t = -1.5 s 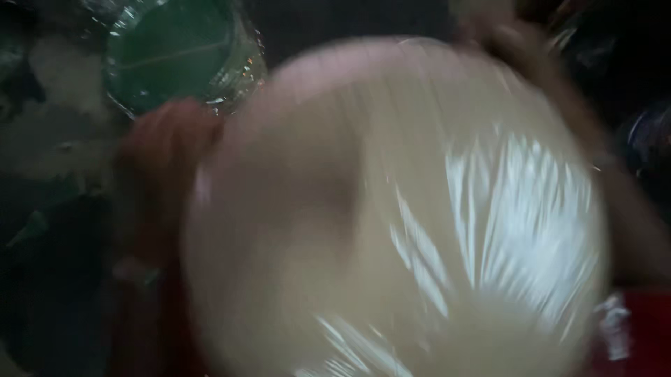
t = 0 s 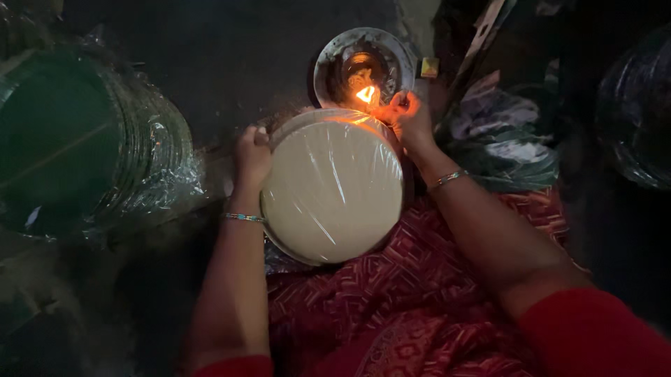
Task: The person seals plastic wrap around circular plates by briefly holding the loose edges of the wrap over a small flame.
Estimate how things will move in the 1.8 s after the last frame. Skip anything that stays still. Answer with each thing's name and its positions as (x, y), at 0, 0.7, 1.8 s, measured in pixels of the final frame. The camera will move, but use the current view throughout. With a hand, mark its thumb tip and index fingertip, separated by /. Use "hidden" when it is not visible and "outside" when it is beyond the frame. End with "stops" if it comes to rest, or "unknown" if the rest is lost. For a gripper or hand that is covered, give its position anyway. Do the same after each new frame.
cream plate stack in clear plastic wrap: (332, 186) (318, 227) (330, 182)
left hand: (262, 128)/(263, 132) (258, 170)/(263, 166) (278, 197)/(259, 186)
right hand: (377, 112)/(390, 107) (279, 177)/(275, 176) (379, 110)/(382, 114)

